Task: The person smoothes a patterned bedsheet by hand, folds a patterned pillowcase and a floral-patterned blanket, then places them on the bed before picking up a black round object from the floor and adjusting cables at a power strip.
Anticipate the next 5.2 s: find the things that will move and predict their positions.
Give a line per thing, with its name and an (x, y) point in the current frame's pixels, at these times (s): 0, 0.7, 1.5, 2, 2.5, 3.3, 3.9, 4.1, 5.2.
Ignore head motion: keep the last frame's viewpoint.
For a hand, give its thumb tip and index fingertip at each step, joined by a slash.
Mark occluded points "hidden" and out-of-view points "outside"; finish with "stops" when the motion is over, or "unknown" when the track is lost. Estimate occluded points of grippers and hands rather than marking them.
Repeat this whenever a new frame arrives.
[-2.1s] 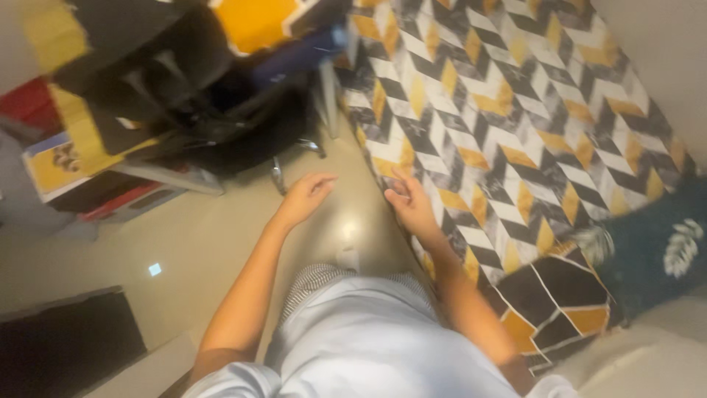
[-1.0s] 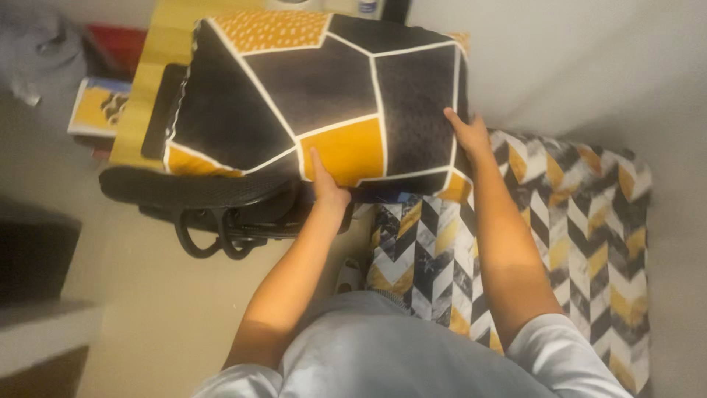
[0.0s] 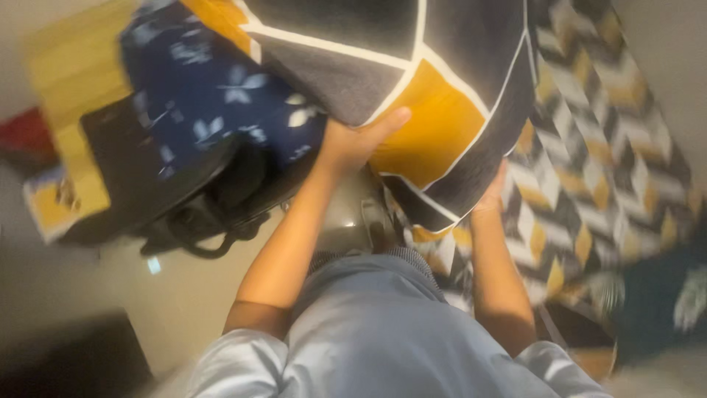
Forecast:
black and yellow geometric pillow: (398, 77) (524, 229) outside (631, 363) (599, 359) (589, 358) (592, 358) (586, 338) (586, 338)
left hand: (401, 116)/(396, 91) (532, 242)/(519, 222) (662, 396)/(676, 358) (544, 363)/(544, 353) (519, 341)/(513, 330) (516, 351)/(512, 335) (530, 355)/(530, 351) (533, 352)/(537, 347) (389, 321)/(396, 312)
right hand: (503, 157)/(483, 148) (569, 337)/(560, 325) outside outside outside outside (561, 376)/(584, 380) (574, 386)/(599, 394) (457, 309)/(453, 295)

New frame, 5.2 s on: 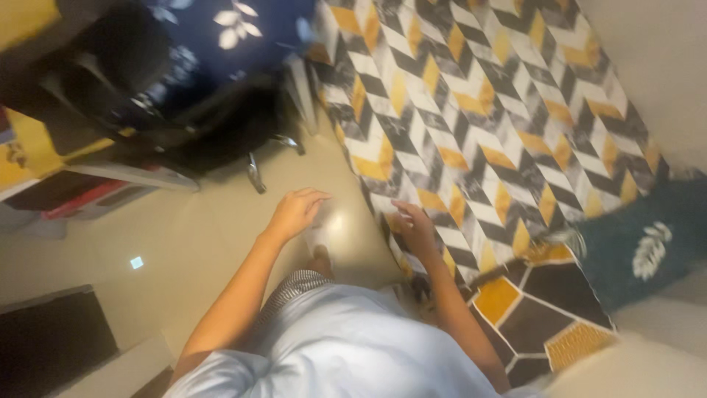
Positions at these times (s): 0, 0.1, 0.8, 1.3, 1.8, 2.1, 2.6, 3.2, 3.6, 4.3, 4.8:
navy floral blanket: (215, 39) (215, 39) (215, 39) outside outside outside outside outside outside (585, 180) (510, 199)
left hand: (319, 204)/(329, 197) (302, 185)/(312, 177) outside (255, 27)/(222, 40) (244, 46)/(234, 101) (246, 51)/(239, 107) (230, 13)/(243, 20) outside outside (548, 182)/(539, 138) (462, 186)/(456, 184)
right hand: (397, 217)/(396, 202) (375, 195)/(377, 178) (314, 1)/outside outside outside/(348, 22) (351, 18)/(359, 34) outside (432, 5)/(415, 6) (558, 79)/(544, 66) (495, 197)/(503, 200) (462, 217)/(484, 224)

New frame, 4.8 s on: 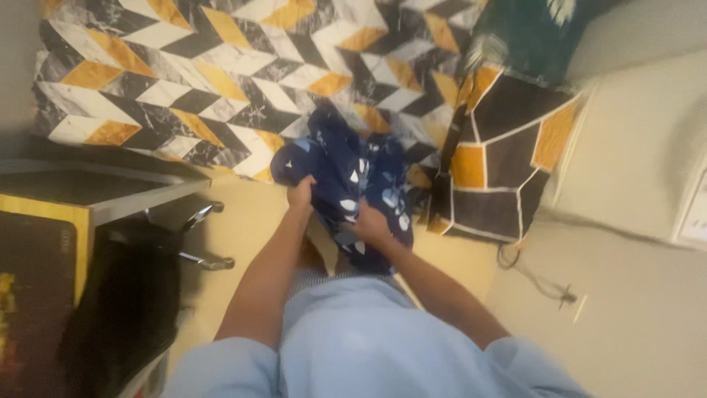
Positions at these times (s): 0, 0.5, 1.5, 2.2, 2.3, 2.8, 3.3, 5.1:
navy floral blanket: (348, 186) (349, 174) (277, 53) stops
left hand: (313, 180)/(308, 177) (299, 181)/(299, 176) (232, 146)/(229, 137) (282, 152)/(279, 143) (279, 154)/(275, 143) (276, 130)/(266, 110) (272, 105)/(264, 79) (308, 54)/(285, 26)
right hand: (340, 225)/(362, 197) (423, 161)/(434, 160) (434, 162)/(442, 153) (370, 157)/(380, 146) (368, 154)/(383, 141) (338, 127)/(346, 98) (291, 63)/(298, 37) (309, 89)/(305, 73)

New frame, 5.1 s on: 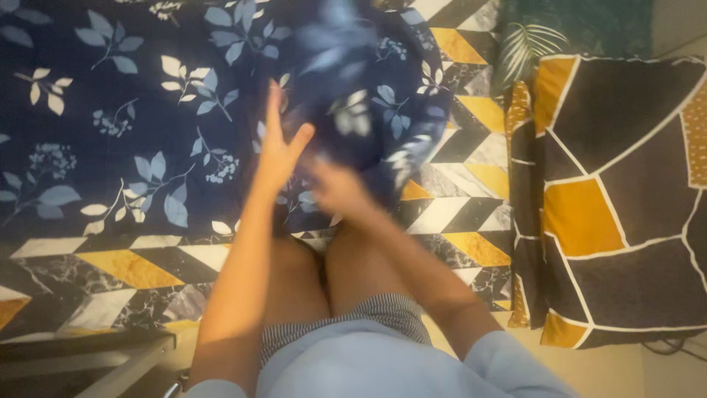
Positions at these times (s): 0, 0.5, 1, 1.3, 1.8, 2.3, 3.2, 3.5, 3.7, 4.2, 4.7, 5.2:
navy floral blanket: (254, 116) (248, 111) (28, 279) (83, 335) (115, 394) (165, 334) (179, 309) (146, 345) (195, 318) outside hidden (160, 23)
left hand: (316, 133)/(272, 95) (167, 206)/(159, 196) (211, 276)/(187, 274) (297, 270)/(285, 266) (262, 218)/(236, 217) (282, 335)/(273, 326) (308, 318)/(300, 301) (247, 362)/(260, 334) (149, 330)/(182, 302) (182, 322)/(185, 313) (166, 218)/(123, 215) (183, 176)/(173, 186)
right hand: (320, 188)/(312, 163) (357, 142)/(377, 105) (345, 162)/(355, 135) (255, 236)/(259, 197) (316, 221)/(309, 215) (396, 147)/(389, 144) (433, 160)/(423, 140) (310, 255)/(303, 238) outside/(210, 374) (385, 149)/(427, 130) (396, 136)/(392, 124) (382, 106)/(391, 103)

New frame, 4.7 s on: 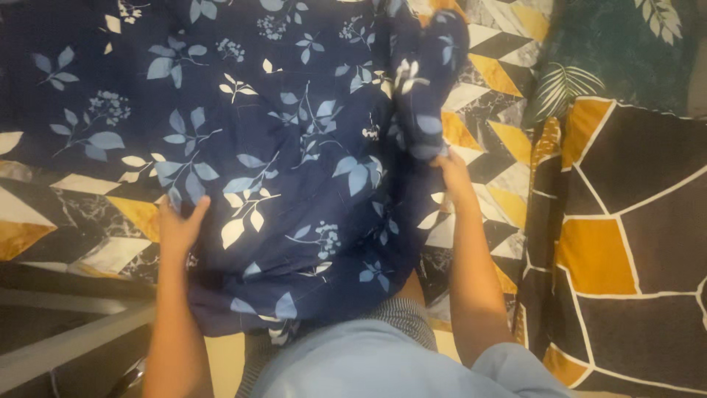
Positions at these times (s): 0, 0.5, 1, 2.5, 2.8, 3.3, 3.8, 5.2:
navy floral blanket: (254, 138) (267, 130) (283, 123) (277, 229) (290, 224) (308, 230) (316, 238) (288, 270)
left hand: (207, 203)/(169, 193) (229, 167)/(217, 176) (244, 219)/(251, 218) (403, 323)/(398, 306) (402, 334)/(388, 323) (432, 352)/(434, 316) (411, 359)/(409, 346) (296, 355)/(308, 333)
right hand: (435, 166)/(432, 154) (425, 136)/(434, 135) (510, 33)/(544, 28) (519, 276)/(542, 237) (476, 305)/(504, 275) (528, 261)/(544, 249) (574, 292)/(598, 282) (431, 347)/(430, 334)

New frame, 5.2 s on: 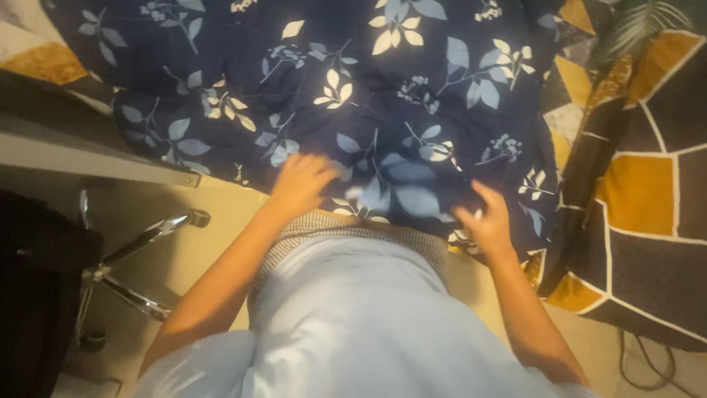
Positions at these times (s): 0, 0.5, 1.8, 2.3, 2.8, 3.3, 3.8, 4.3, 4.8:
navy floral blanket: (326, 105) (319, 106) outside (320, 41) (365, 49) (346, 40) (297, 15) (221, 3) (231, 2)
left hand: (322, 192)/(338, 170) (243, 158)/(245, 150) (286, 30)/(268, 4) (440, 91)/(434, 51) (451, 102)/(440, 72) (466, 111)/(458, 73) (397, 61)/(386, 51) (261, 87)/(226, 55) (265, 90)/(268, 92)
right hand: (455, 214)/(458, 198) (450, 246)/(458, 218) outside outside (508, 44)/(548, 14) (588, 92)/(594, 128) (475, 65)/(469, 65) (274, 111)/(258, 77) outside

